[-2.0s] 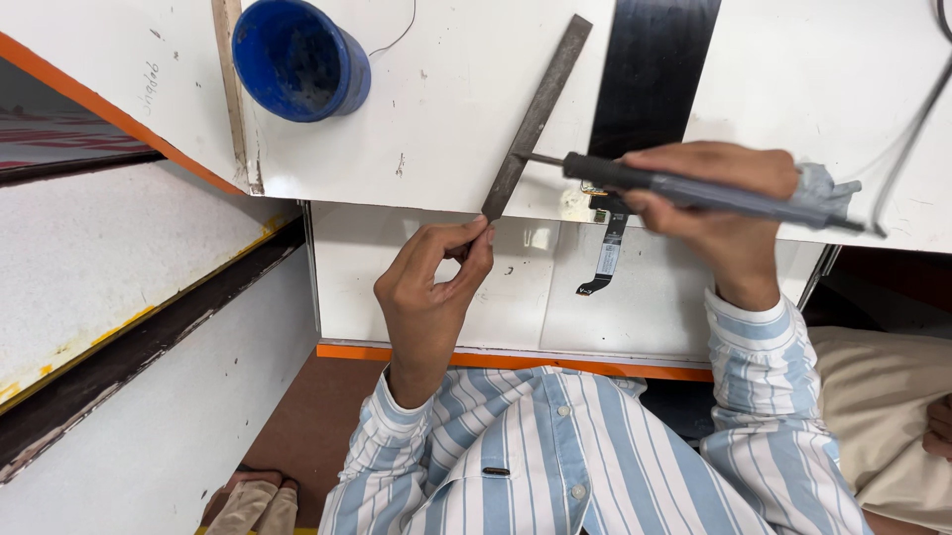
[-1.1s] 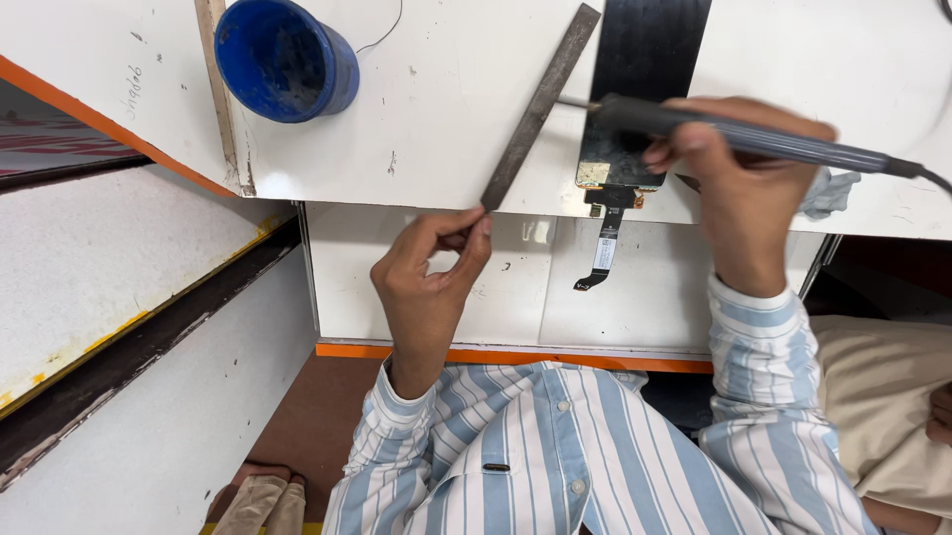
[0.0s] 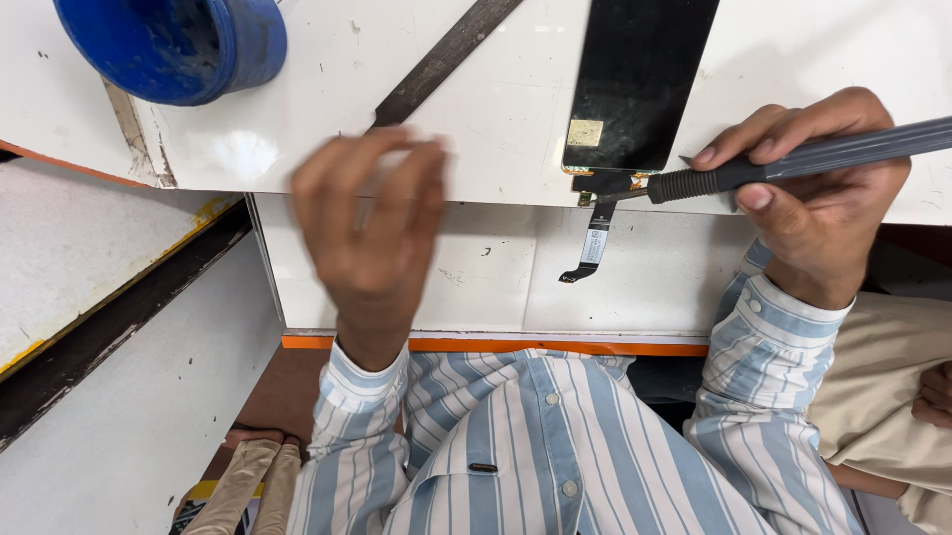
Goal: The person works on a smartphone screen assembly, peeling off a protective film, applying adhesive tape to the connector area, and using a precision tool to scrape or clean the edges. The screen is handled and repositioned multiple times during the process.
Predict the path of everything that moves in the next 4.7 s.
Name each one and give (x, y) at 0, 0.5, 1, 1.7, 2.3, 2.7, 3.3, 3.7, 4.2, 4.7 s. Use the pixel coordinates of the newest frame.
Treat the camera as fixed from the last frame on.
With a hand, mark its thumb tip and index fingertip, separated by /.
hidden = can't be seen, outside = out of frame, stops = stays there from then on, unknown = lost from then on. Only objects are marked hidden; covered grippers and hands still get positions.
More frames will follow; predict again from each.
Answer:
grey soldering iron: (796, 163) (782, 166) (777, 168) (775, 172) stops
left hand: (450, 158)/(432, 143) (566, 178)/(564, 156) (568, 184)/(566, 158) (568, 181)/(566, 155) stops

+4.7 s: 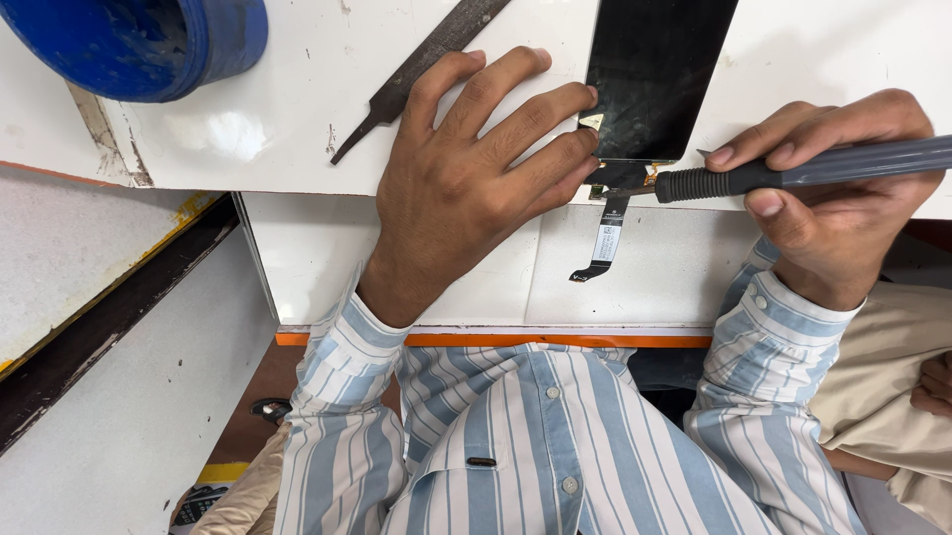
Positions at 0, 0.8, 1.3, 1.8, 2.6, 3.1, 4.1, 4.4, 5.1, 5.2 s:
grey soldering iron: (796, 171) (799, 170) (796, 171) (797, 172) (798, 171) (798, 171) (794, 173) (794, 170) (823, 162) (840, 151)
right hand: (749, 184)/(798, 142) (751, 185)/(803, 140) (750, 184)/(802, 139) (749, 186)/(801, 142) (753, 185)/(805, 146) (755, 182)/(809, 141) (754, 185)/(805, 143) (747, 184)/(802, 145) (816, 160)/(849, 122) (831, 149)/(862, 115)

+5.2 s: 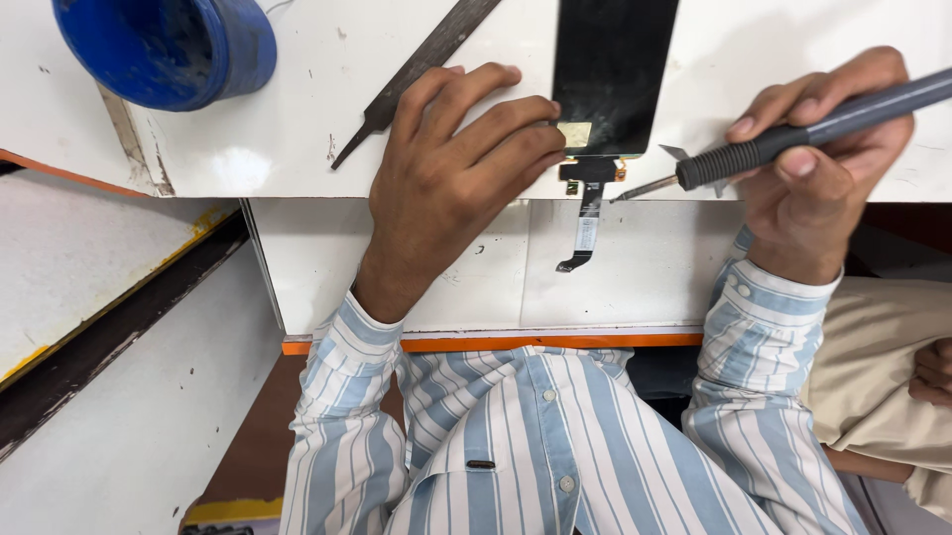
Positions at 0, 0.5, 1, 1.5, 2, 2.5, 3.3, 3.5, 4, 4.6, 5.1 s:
grey soldering iron: (796, 138) (859, 124) (726, 119) (708, 115) (699, 171) (752, 142) (782, 169) (775, 170) (762, 172) stops
flat metal file: (439, 48) (468, 41) (497, 42) (494, 57) (493, 57) (485, 45) (432, 62) stops
black smartphone screen with flex cable: (611, 74) (637, 68) (637, 68) (637, 68) (637, 68) (637, 68) (637, 68) (613, 78) stops
left hand: (549, 161)/(554, 140) (409, 149)/(373, 118) (432, 182)/(411, 162) (444, 194)/(424, 175) (445, 193)/(427, 174) (427, 169)/(406, 153) (530, 187)/(527, 154) (557, 172)/(555, 142) stops
right hand: (787, 136)/(813, 106) (832, 132)/(868, 99) (668, 121)/(691, 92) (627, 112)/(665, 93) (607, 158)/(648, 136) (685, 129)/(744, 104) (721, 176)/(771, 138) (714, 179)/(767, 140) (705, 177)/(762, 140) stops

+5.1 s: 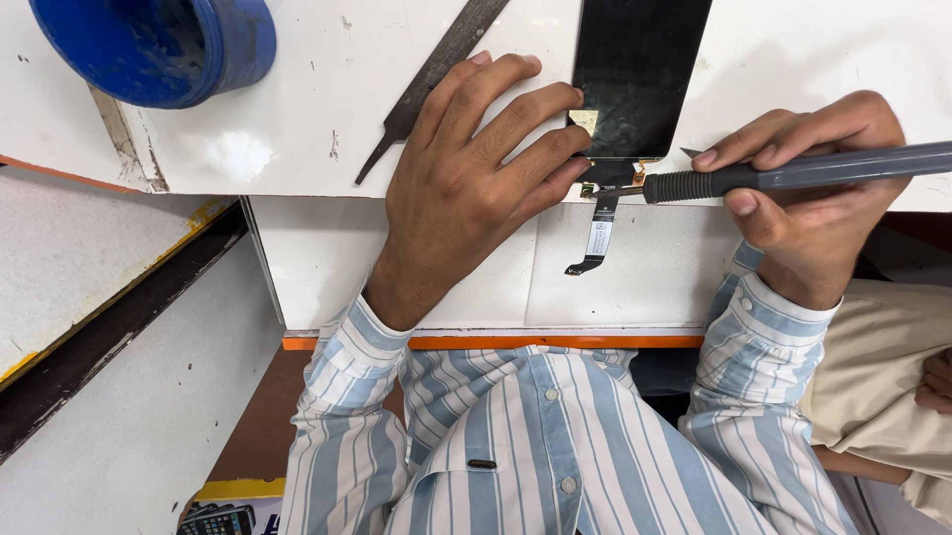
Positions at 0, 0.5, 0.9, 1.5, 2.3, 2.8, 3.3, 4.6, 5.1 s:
grey soldering iron: (784, 174) (784, 173) (782, 175) (783, 176) (779, 173) (777, 177) (825, 150) (946, 90) (931, 79)
black smartphone screen with flex cable: (637, 74) (636, 77) (634, 78) (634, 79) (637, 79) (637, 79) (634, 84) outside outside
left hand: (572, 167)/(569, 143) (570, 168)/(572, 145) (569, 169)/(577, 142) (572, 168)/(573, 147) (573, 168)/(573, 149) (572, 165)/(572, 150) (571, 167)/(579, 149) (424, 227)/(390, 209) (160, 3)/outside
right hand: (727, 176)/(788, 138) (727, 174)/(789, 137) (727, 175)/(793, 136) (731, 175)/(795, 135) (725, 175)/(791, 139) (723, 178)/(786, 139) (814, 147)/(865, 122) outside/(950, 102) outside/(944, 99)

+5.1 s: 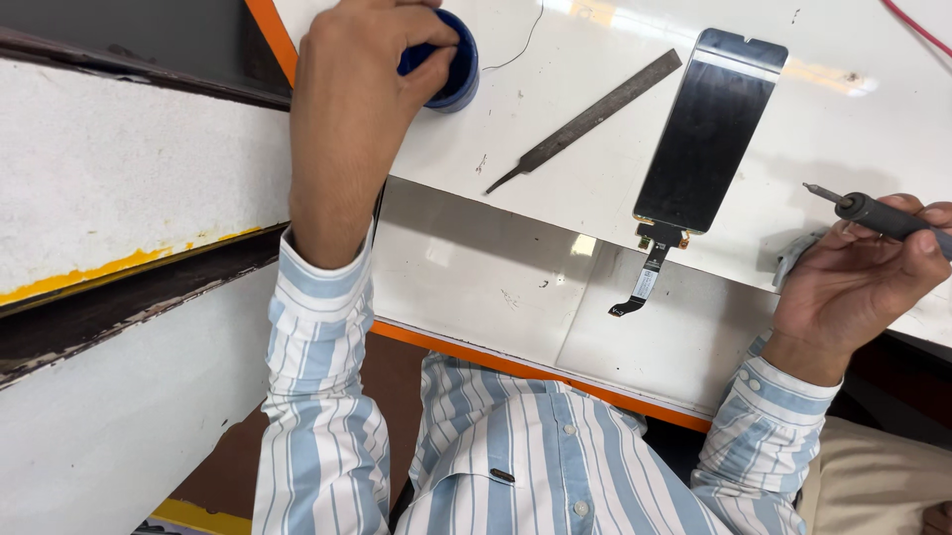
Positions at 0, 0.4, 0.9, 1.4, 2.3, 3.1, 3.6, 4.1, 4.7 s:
left hand: (447, 50)/(444, 31) (437, 50)/(437, 30) (427, 49)/(436, 36) (421, 45)/(431, 27) (428, 47)/(429, 37) (442, 68)/(450, 53) (425, 40)/(424, 24) (424, 28)/(425, 5) (432, 27)/(434, 13)

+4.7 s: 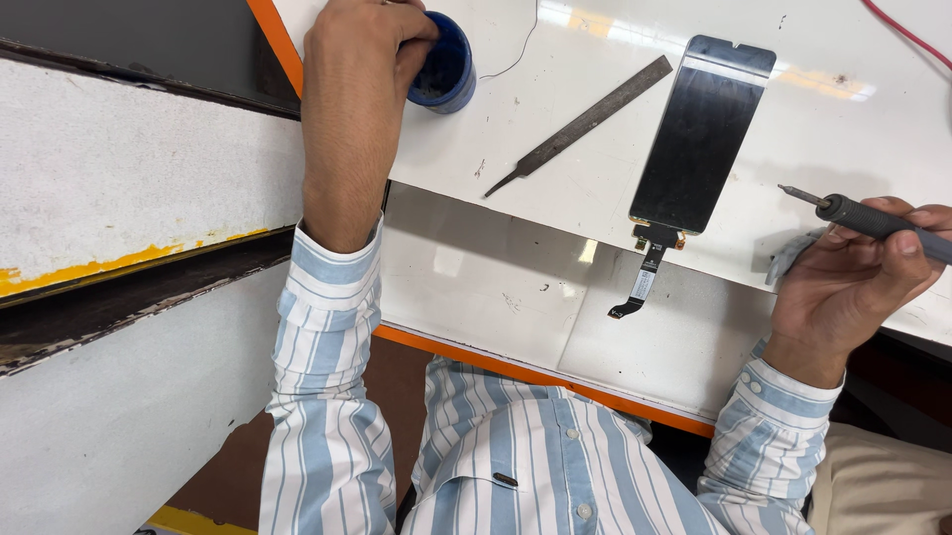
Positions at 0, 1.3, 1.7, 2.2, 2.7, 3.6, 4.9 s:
grey soldering iron: (875, 221) (873, 220) (873, 223) (870, 224) (867, 229) (870, 237) (815, 262)
black smartphone screen with flex cable: (701, 135) (701, 135) (701, 135) (701, 135) (701, 135) (701, 135) (699, 168)
left hand: (428, 40)/(429, 27) (439, 41)/(435, 36) (430, 42)/(427, 35) (406, 51)/(396, 52) (439, 47)/(432, 32) (619, 262)/(629, 249) (608, 267)/(621, 254)
right hand: (887, 236)/(889, 234) (884, 235)/(890, 232) (883, 236)/(887, 235) (881, 237)/(887, 237) (876, 245)/(885, 243) (879, 242)/(889, 239) (745, 255)/(781, 242)

